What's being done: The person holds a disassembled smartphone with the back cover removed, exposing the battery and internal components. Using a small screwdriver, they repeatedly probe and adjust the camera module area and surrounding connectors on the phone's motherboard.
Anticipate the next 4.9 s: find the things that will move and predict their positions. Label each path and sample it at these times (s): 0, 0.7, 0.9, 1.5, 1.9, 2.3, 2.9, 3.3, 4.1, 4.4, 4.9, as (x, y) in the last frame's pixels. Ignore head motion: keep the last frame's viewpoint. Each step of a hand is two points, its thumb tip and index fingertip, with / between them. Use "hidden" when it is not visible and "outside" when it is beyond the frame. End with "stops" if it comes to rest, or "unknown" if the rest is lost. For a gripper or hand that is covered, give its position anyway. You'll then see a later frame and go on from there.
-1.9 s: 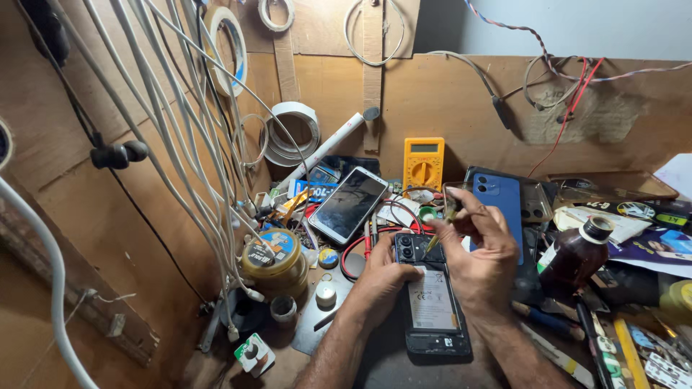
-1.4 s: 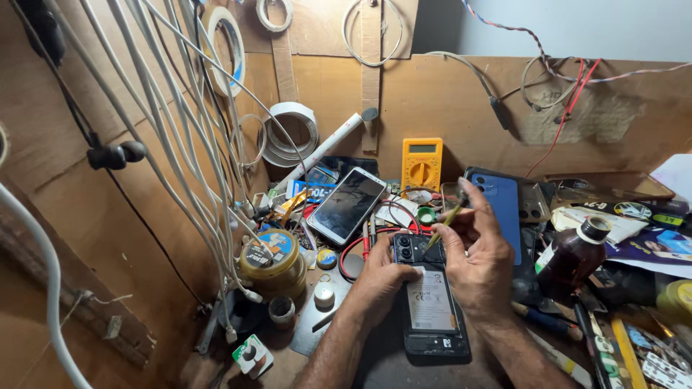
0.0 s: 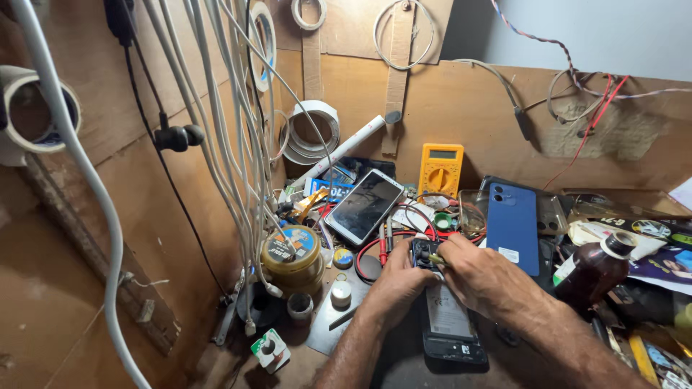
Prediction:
small yellow screwdriver: (436, 259) (473, 237) (486, 234) (507, 216) (487, 216) (481, 217) (470, 218) (468, 221) (472, 216) (473, 219) (472, 222)
right hand: (444, 272)/(446, 258) (461, 246)/(466, 247) (475, 241)/(469, 238) (490, 225)/(531, 189) (475, 225)/(510, 185) (467, 226)/(503, 184) (459, 229)/(487, 186) (452, 231)/(482, 188) (467, 221)/(485, 184) (478, 216)/(490, 183) (468, 213)/(484, 185)

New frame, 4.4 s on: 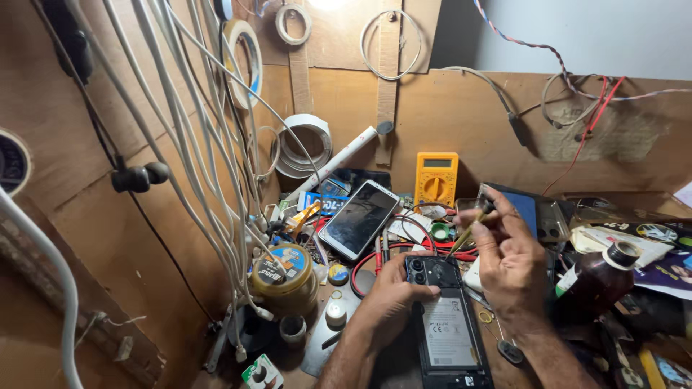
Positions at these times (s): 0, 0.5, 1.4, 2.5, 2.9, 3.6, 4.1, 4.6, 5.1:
small yellow screwdriver: (467, 231) (467, 234) (470, 231) (490, 231) (474, 231) (456, 233) (450, 234) (448, 231) (454, 232)
right hand: (472, 228)/(483, 193) (462, 225)/(477, 195) (479, 225)/(489, 191) (483, 233)/(518, 190) (466, 234)/(496, 196) (451, 238)/(477, 203) (439, 245)/(459, 203) (440, 243)/(461, 194) (449, 224)/(467, 192)

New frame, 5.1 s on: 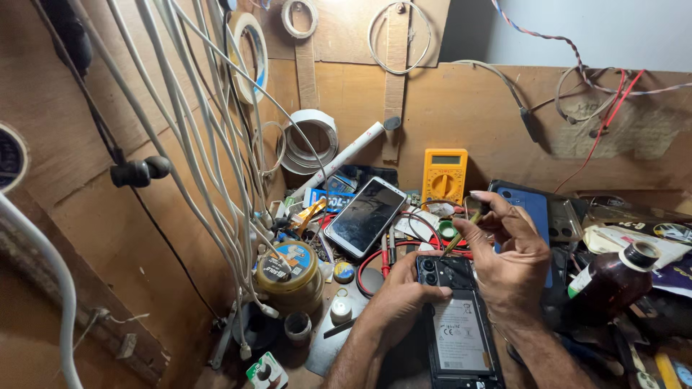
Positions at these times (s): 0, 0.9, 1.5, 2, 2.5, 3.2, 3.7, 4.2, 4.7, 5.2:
black smartphone with back cover removed: (455, 321) (455, 321) (457, 321) (457, 322) (457, 321) (458, 322) (457, 321) (462, 327) (422, 292) (429, 307)
small yellow screwdriver: (463, 231) (455, 226) (461, 227) (481, 229) (460, 253) (437, 248) (467, 252) (516, 249) (528, 258) (526, 252)
left hand: (447, 295)/(444, 258) (448, 291)/(447, 258) (447, 294)/(445, 261) (447, 294)/(443, 262) (449, 293)/(446, 261) (446, 294)/(442, 261) (446, 292)/(442, 262) (460, 311)/(434, 269) (425, 278)/(432, 242) (446, 302)/(450, 303)
right hand: (458, 223)/(476, 190) (448, 228)/(465, 186) (464, 220)/(477, 183) (477, 232)/(507, 189) (448, 264)/(452, 253) (440, 263)/(440, 253) (455, 259)/(462, 253) (495, 243)/(498, 245) (510, 249)/(515, 253) (509, 241)/(518, 247)

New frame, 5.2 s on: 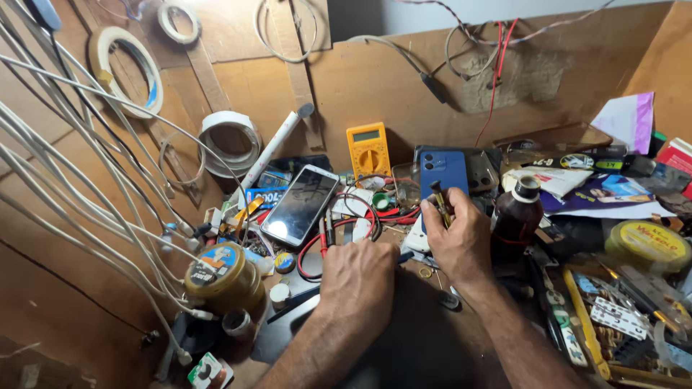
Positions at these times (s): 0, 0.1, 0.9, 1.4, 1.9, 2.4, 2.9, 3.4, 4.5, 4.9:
black smartphone with back cover removed: (362, 279) (362, 278) (343, 265) (361, 274) (359, 270) stops
small yellow screwdriver: (442, 207) (443, 209) (435, 217) (433, 197) (418, 197) (396, 189) (396, 197) (378, 203) (389, 197) (382, 200)
left hand: (376, 271)/(382, 271) (379, 269)/(385, 269) (359, 245)/(361, 220) (362, 253)/(350, 219) (354, 249)/(348, 221) (348, 246)/(349, 213) stops
right hand: (425, 201)/(436, 205) (425, 201)/(436, 205) (417, 212)/(433, 218) (425, 208)/(420, 199) (409, 204)/(412, 191) (387, 195)/(418, 151) (390, 205)/(415, 164) (374, 216)/(383, 171) (380, 203)/(405, 160) (374, 207)/(397, 164)

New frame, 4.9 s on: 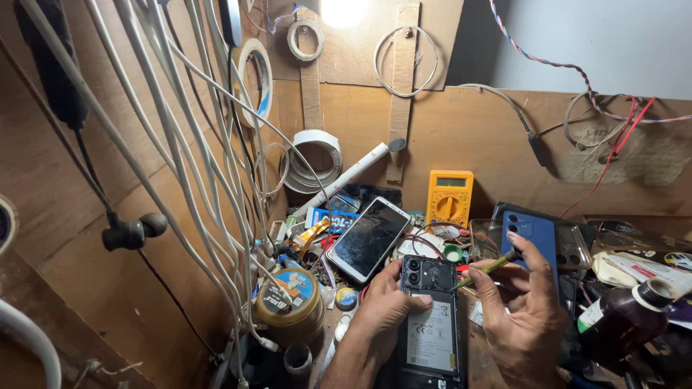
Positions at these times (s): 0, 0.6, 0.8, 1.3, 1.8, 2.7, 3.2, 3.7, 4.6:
black smartphone with back cover removed: (430, 323) (431, 323) (431, 324) (430, 323) (432, 323) (431, 324) (432, 322) (430, 322) (434, 309)
small yellow screwdriver: (487, 269) (481, 268) (479, 267) (474, 262) (473, 266) (473, 261) (475, 263) (477, 262) (553, 260)
left hand: (428, 301)/(427, 265) (429, 302)/(428, 265) (428, 301)/(427, 265) (428, 302)/(427, 265) (427, 301)/(428, 266) (430, 301)/(430, 269) (428, 299)/(428, 273) (426, 300)/(426, 273) (441, 299)/(440, 232)
right hand: (475, 274)/(512, 234) (467, 275)/(501, 234) (468, 274)/(495, 232) (463, 266)/(489, 225) (472, 256)/(493, 221) (462, 264)/(494, 222) (470, 257)/(496, 220) (469, 262)/(497, 222) (545, 264)/(591, 233)

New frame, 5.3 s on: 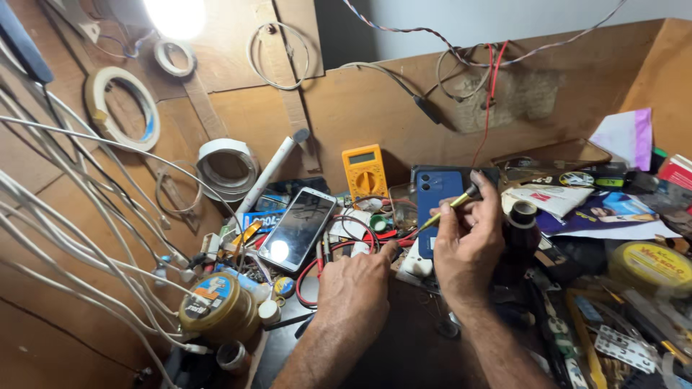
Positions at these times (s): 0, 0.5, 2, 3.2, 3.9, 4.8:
black smartphone with back cover removed: (355, 290) (334, 272) (337, 289) (340, 287) (344, 288) (346, 286)
small yellow screwdriver: (449, 206) (423, 213) (401, 270) (430, 269) (457, 285) (447, 288)
left hand: (372, 286)/(392, 245) (338, 254)/(338, 231) (330, 273)/(331, 257) (334, 270)/(334, 252) (338, 272)/(337, 256) (337, 269)/(339, 253)
right hand: (447, 206)/(476, 174) (418, 219)/(418, 197) (392, 287)/(400, 266) (422, 292)/(434, 288) (437, 321)/(455, 299) (423, 311)/(440, 306)

